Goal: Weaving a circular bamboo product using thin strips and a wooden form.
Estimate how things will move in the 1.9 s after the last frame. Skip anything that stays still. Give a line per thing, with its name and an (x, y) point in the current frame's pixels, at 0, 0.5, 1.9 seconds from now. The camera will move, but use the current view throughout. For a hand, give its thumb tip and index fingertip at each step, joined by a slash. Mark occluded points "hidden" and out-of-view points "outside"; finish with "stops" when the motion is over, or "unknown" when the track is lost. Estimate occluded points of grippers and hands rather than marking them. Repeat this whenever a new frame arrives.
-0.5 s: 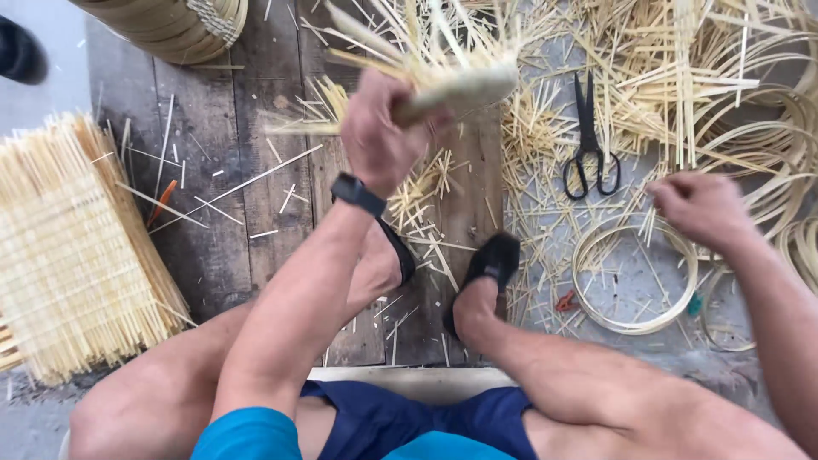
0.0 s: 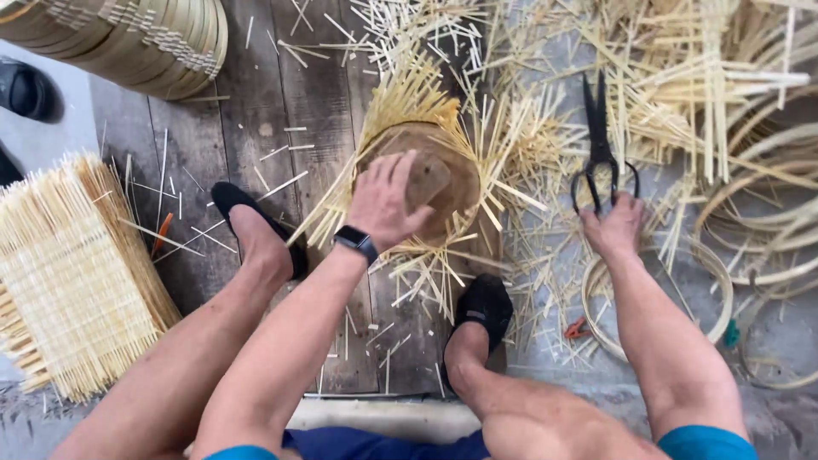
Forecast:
large black scissors: (601, 151) (585, 175) (517, 175)
left hand: (415, 205)/(414, 170) (450, 204)/(416, 146) (450, 204)/(408, 153)
right hand: (584, 209)/(617, 192) (572, 233)/(589, 220) (547, 190)/(560, 191)

